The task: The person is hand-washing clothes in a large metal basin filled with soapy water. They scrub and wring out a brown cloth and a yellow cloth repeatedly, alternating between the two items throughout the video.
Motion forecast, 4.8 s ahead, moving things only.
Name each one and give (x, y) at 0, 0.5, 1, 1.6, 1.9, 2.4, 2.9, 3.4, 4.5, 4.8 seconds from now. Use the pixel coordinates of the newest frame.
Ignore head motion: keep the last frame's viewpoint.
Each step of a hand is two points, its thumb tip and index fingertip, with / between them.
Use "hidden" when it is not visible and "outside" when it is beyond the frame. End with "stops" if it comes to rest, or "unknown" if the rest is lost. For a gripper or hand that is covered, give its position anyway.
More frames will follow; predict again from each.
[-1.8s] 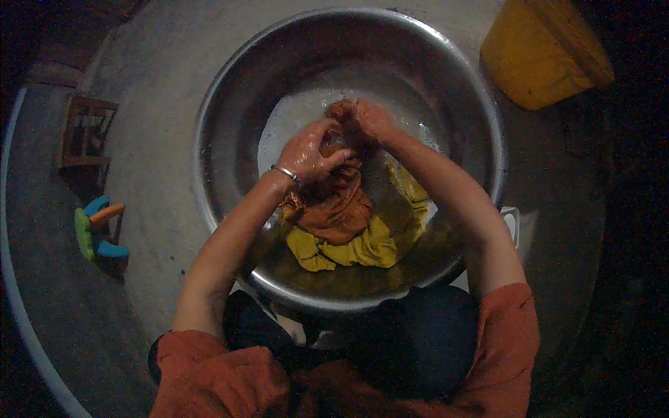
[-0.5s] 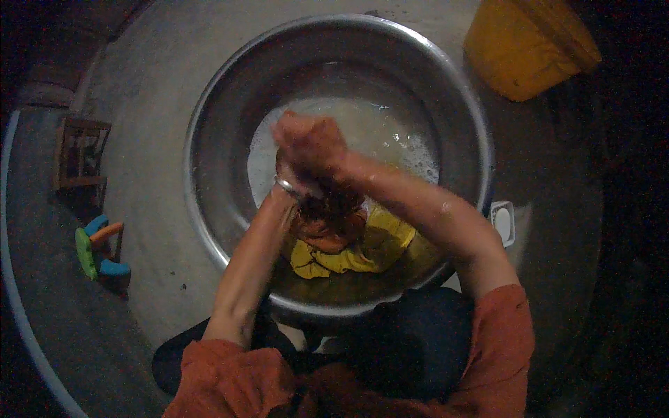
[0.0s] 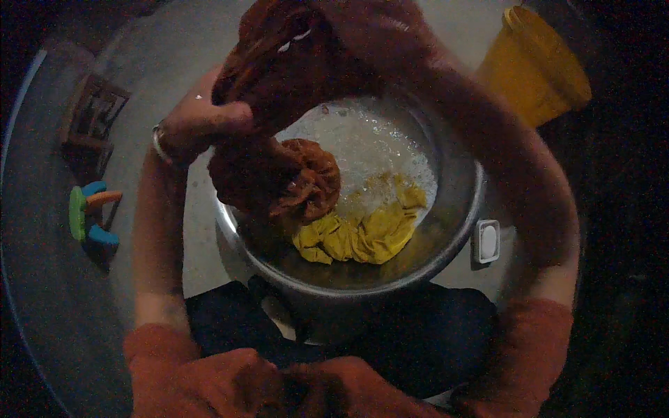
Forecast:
brown cloth: (274, 131) (308, 157) (312, 160) (318, 156) (300, 150) (332, 152) (330, 156) (342, 151) (321, 144) (340, 146)
left hand: (243, 116)/(275, 74) (357, 150)/(352, 133) (349, 132)/(355, 131) (356, 122)/(354, 119) (343, 118)/(360, 125) (370, 122)/(368, 117) (383, 124)/(397, 133) (387, 149)/(390, 132) (374, 125)/(385, 125) (390, 120)/(398, 130)
right hand: outside/(280, 19) (383, 102)/(392, 103) (366, 132)/(373, 127) (396, 109)/(401, 110) (330, 138)/(333, 135) (412, 125)/(422, 128) (399, 128)/(407, 128) (420, 138)/(426, 143) (354, 141)/(360, 144) (417, 115)/(422, 122)

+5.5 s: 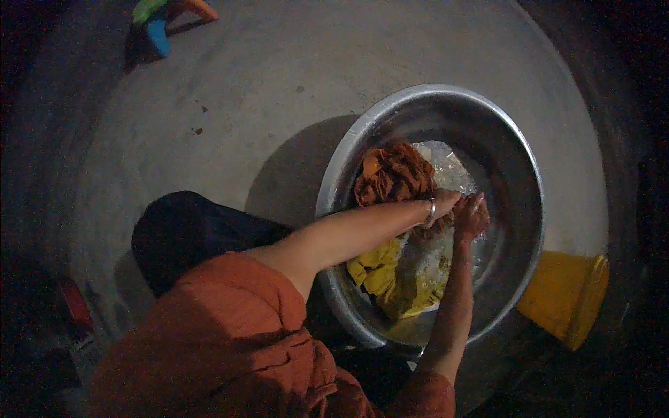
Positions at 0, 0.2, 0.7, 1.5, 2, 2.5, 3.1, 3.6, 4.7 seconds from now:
brown cloth: (400, 180) (403, 182) (398, 179) (393, 178) (400, 183) (409, 186) (410, 188) (403, 184) (419, 219)
left hand: (458, 192)/(457, 202) (452, 185)/(451, 186) (454, 188)/(458, 204) (452, 185)/(451, 193) (458, 188)/(460, 198) (459, 196)/(456, 195) (457, 196)/(456, 203) (456, 194)/(456, 203) (445, 215)/(443, 204)
right hand: (472, 195)/(469, 197) (478, 216)/(487, 215) (464, 189)/(458, 190) (464, 187)/(463, 187) (443, 210)/(446, 204) (475, 217)/(483, 218) (477, 208)/(483, 205) (438, 208)/(444, 198) (480, 233)/(489, 234)

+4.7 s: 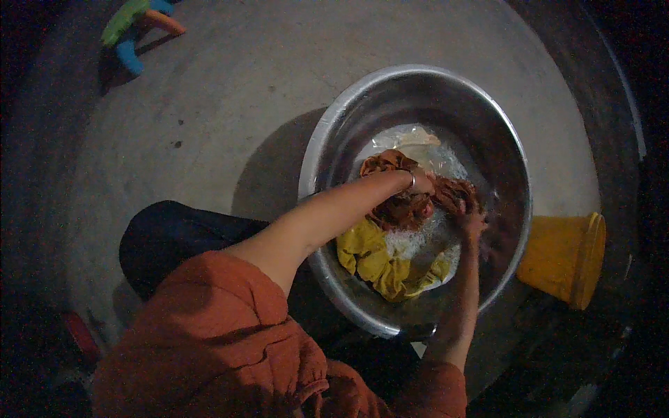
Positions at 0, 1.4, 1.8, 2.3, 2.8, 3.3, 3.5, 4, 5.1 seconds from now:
brown cloth: (410, 201) (394, 202) (413, 207) (399, 210) (402, 205) (412, 207) (412, 204) (408, 207) (412, 204)
left hand: (435, 192)/(431, 181) (438, 171)/(440, 182) (443, 174)/(437, 175) (443, 175)/(448, 187) (440, 164)/(438, 172) (447, 167)/(438, 171) (442, 165)/(436, 166) (445, 174)/(445, 182) (448, 166)/(444, 189)
right hand: (474, 207)/(483, 207) (420, 187)/(426, 182) (472, 203)/(474, 205) (432, 178)/(434, 179) (438, 188)/(444, 185) (470, 194)/(472, 195) (451, 191)/(454, 189) (466, 191)/(472, 188) (463, 199)/(451, 191)

